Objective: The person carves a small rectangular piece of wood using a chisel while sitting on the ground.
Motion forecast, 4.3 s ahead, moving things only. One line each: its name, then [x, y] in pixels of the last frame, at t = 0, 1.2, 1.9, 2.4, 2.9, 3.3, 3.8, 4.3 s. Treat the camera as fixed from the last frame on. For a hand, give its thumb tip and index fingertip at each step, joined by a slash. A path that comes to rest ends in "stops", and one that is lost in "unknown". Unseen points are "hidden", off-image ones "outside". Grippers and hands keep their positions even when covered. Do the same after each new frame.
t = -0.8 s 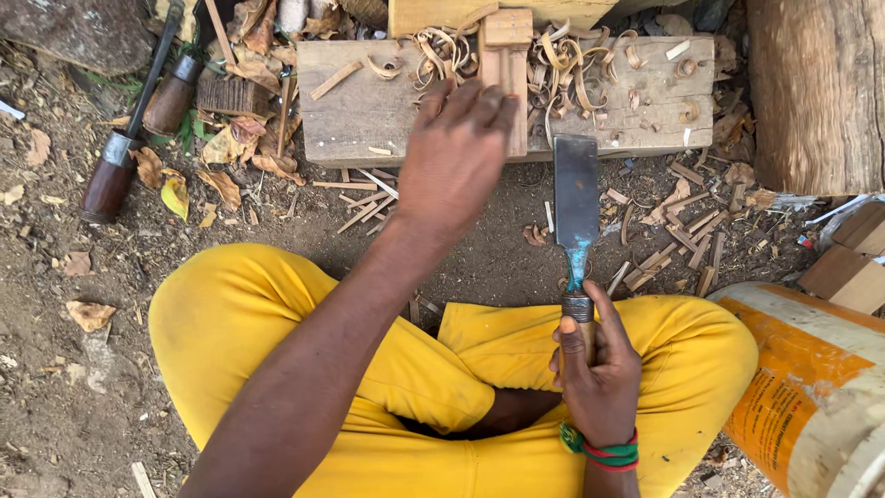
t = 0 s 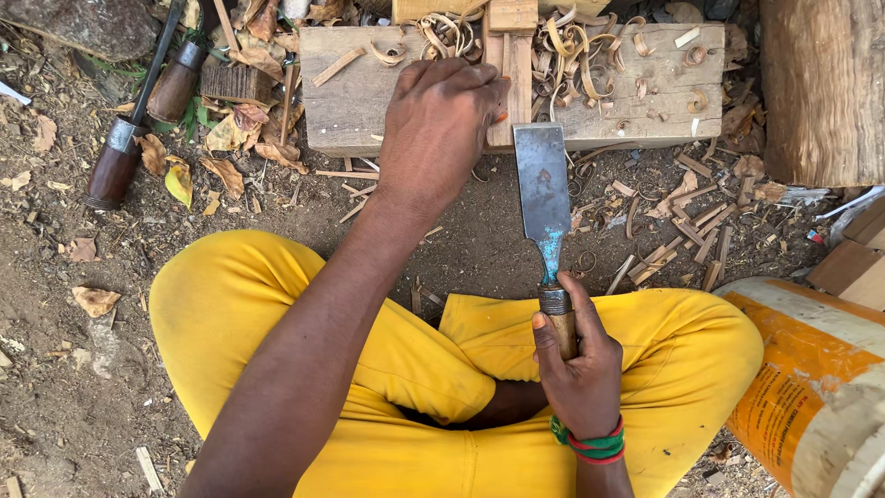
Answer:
wide flat chisel with wooden handle: [550, 246] [549, 246] [553, 245] [542, 238] [530, 238] [528, 233] [522, 198] [511, 159]
left hand: [487, 112]/[501, 84] [469, 119]/[502, 87] [501, 112]/[508, 84] [479, 114]/[505, 77] [471, 116]/[499, 75] [473, 114]/[496, 74] [506, 195]/[506, 163] [480, 111]/[506, 81]
right hand: [536, 318]/[558, 277] [532, 313]/[557, 271] [539, 315]/[566, 272] [530, 309]/[553, 267] [520, 311]/[543, 267] [519, 306]/[540, 264] [506, 287]/[525, 237] [494, 235]/[515, 191]

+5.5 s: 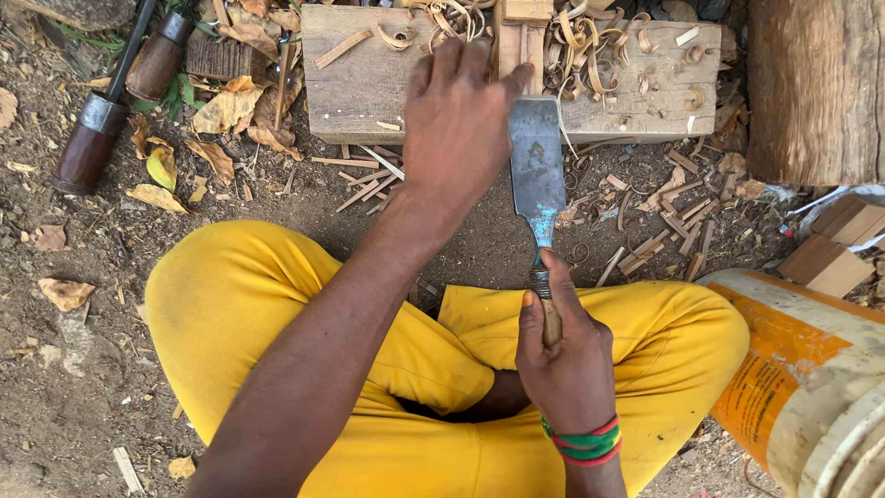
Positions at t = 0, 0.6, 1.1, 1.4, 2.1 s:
wide flat chisel with wooden handle: [541, 225] [537, 155] [592, 235] [572, 238] [553, 232]
small thin wood strip: [524, 47] [529, 54] [533, 59] [506, 121] [504, 140]
left hand: [482, 103]/[526, 70] [502, 108]/[526, 67] [495, 111]/[531, 89] [525, 55]/[535, 16] [517, 112]/[517, 79]
right hand: [529, 299]/[546, 252] [521, 242]/[538, 193] [564, 305]/[587, 268] [548, 310]/[569, 271] [537, 299]/[553, 259]

